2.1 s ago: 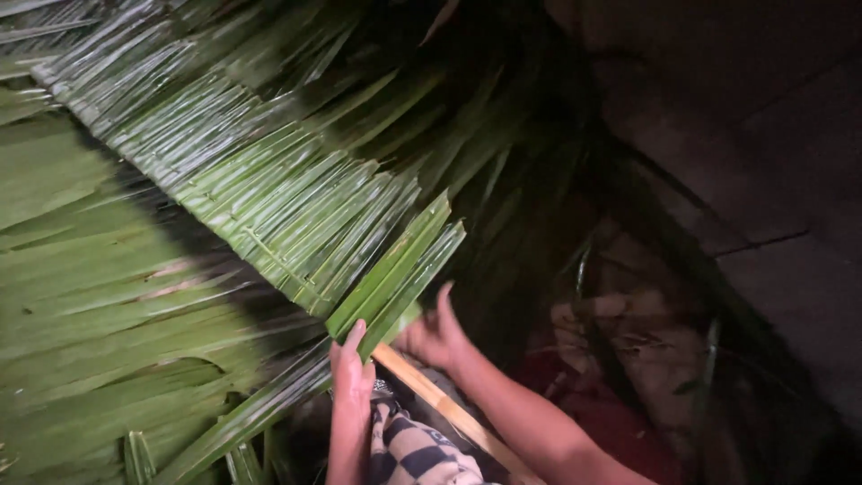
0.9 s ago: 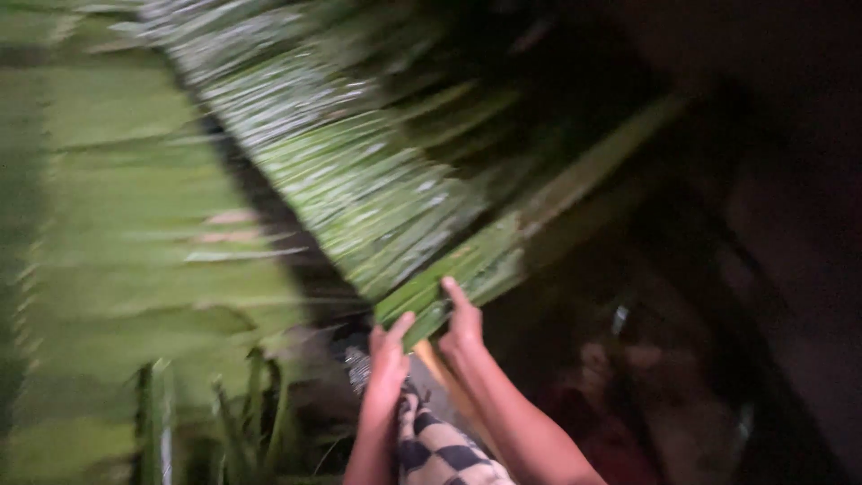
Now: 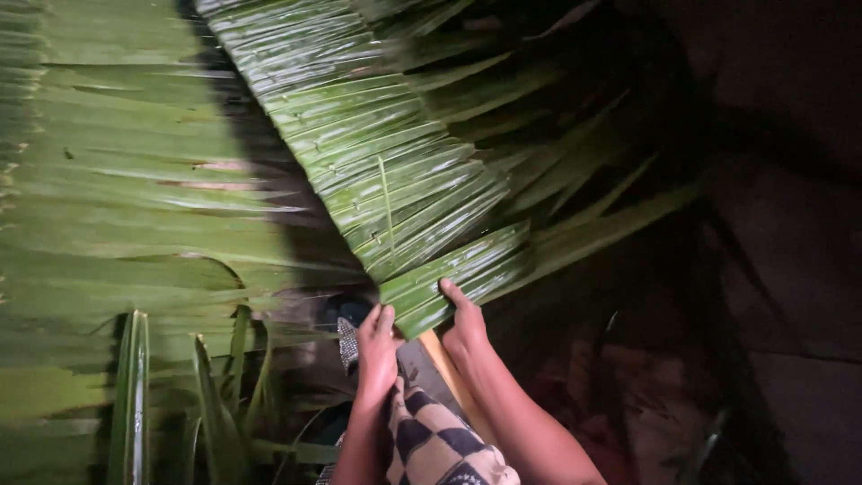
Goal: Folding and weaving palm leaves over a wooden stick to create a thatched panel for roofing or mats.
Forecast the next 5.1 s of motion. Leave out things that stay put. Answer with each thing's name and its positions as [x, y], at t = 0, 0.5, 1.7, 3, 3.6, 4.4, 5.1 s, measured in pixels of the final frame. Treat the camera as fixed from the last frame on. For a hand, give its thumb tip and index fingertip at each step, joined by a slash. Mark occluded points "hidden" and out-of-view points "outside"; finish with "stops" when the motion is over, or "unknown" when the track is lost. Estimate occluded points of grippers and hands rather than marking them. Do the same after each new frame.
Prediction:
folded green palm leaves: [455, 278] [470, 297] [441, 278] [459, 328] [469, 332] [464, 339] [452, 327]
thin green stitching strip: [387, 209] [387, 209] [387, 209] [387, 209] [387, 209] [373, 247] [350, 233]
palm thatch panel on wooden stick: [353, 132] [344, 134] [335, 120] [355, 155] [357, 145] [347, 158] [355, 147]
left hand: [393, 305]/[393, 299] [385, 307]/[390, 306] [370, 286]/[375, 288] [395, 343]/[405, 358] [394, 322]/[401, 345] [385, 313]/[413, 298] [378, 318]/[386, 311]
right hand: [444, 279]/[452, 285] [452, 300]/[455, 307] [432, 266]/[431, 280] [474, 321]/[466, 319] [480, 329]/[472, 333] [470, 319]/[478, 324] [477, 306]/[479, 315]

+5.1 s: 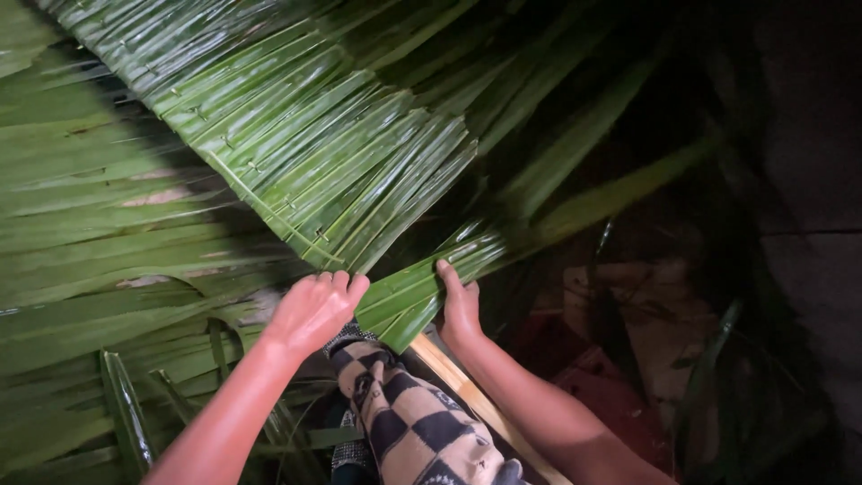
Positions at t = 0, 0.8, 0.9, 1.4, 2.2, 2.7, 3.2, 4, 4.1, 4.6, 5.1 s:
folded green palm leaves: [424, 286] [419, 269] [418, 272] [426, 259] [419, 236] [429, 247] [444, 255] [438, 247] [437, 242] [437, 253] [427, 228]
palm thatch panel on wooden stick: [269, 108] [273, 102] [272, 105] [265, 101] [266, 96] [261, 92] [285, 96] [276, 98] [273, 95] [278, 104] [271, 101]
left hand: [342, 293]/[347, 285] [343, 315]/[334, 291] [355, 324]/[358, 313] [349, 295]/[363, 305] [374, 270]/[361, 269] [366, 266]/[359, 264] [367, 271]/[360, 267] [388, 256]/[350, 271] [382, 262]/[347, 281] [378, 313]/[394, 329] [359, 292]/[373, 308]
right hand: [445, 259]/[451, 267] [427, 250]/[433, 252] [428, 252]/[432, 252] [410, 256]/[428, 245] [392, 262]/[415, 250] [403, 277]/[419, 263] [426, 284]/[439, 271] [419, 253]/[426, 246] [427, 249]/[434, 247] [437, 265]/[447, 259] [405, 240]/[435, 223]

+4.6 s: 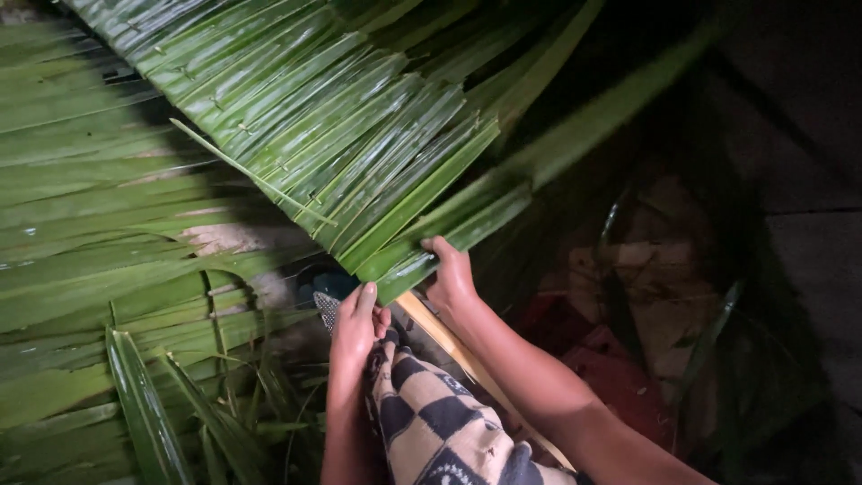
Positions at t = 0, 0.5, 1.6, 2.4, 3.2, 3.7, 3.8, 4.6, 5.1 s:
folded green palm leaves: [428, 226] [417, 198] [425, 246] [428, 233] [430, 231] [428, 237] [428, 236] [424, 237] [420, 243]
thin green stitching strip: [252, 176] [252, 176] [252, 176] [252, 176] [252, 176] [252, 176] [252, 176] [252, 176] [293, 256]
palm thatch panel on wooden stick: [263, 74] [254, 67] [255, 118] [266, 93] [271, 97] [269, 93] [268, 91] [273, 98] [267, 104]
left hand: [370, 284]/[387, 301] [350, 263]/[364, 279] [365, 272]/[360, 271] [371, 294]/[373, 301] [385, 271]/[367, 266] [374, 259]/[363, 258] [374, 255]/[362, 255] [273, 225]/[307, 199] [219, 266]/[227, 260]
right hand: [430, 239]/[440, 234] [395, 210]/[426, 195] [397, 249]/[409, 254] [404, 235]/[415, 240] [386, 250]/[405, 246] [388, 246]/[407, 258] [388, 247]/[407, 258] [384, 247]/[402, 254] [393, 254]/[390, 264]

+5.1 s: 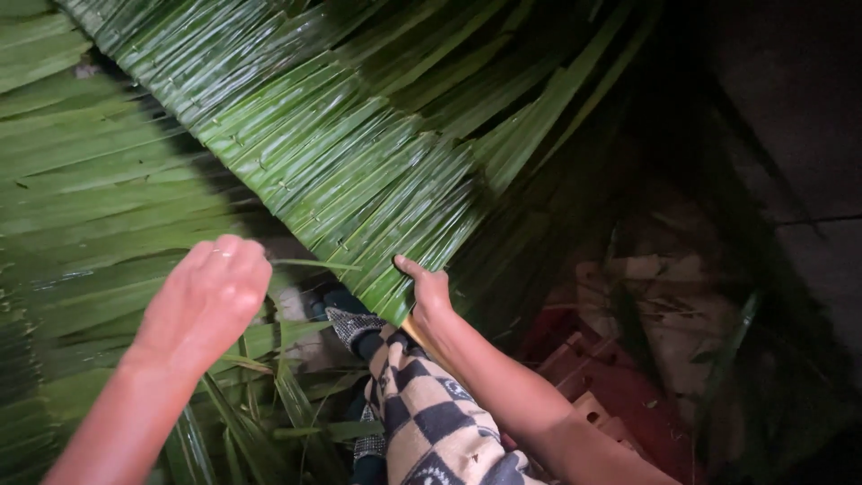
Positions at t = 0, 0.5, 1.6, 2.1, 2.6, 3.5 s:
thin green stitching strip: [307, 263] [362, 281] [384, 272] [388, 276] [394, 275] [381, 267]
left hand: [240, 272]/[247, 267] [370, 290]/[366, 292] [380, 290]/[382, 292] [386, 284]/[388, 287] [388, 281]/[387, 288] [384, 295]/[382, 294]

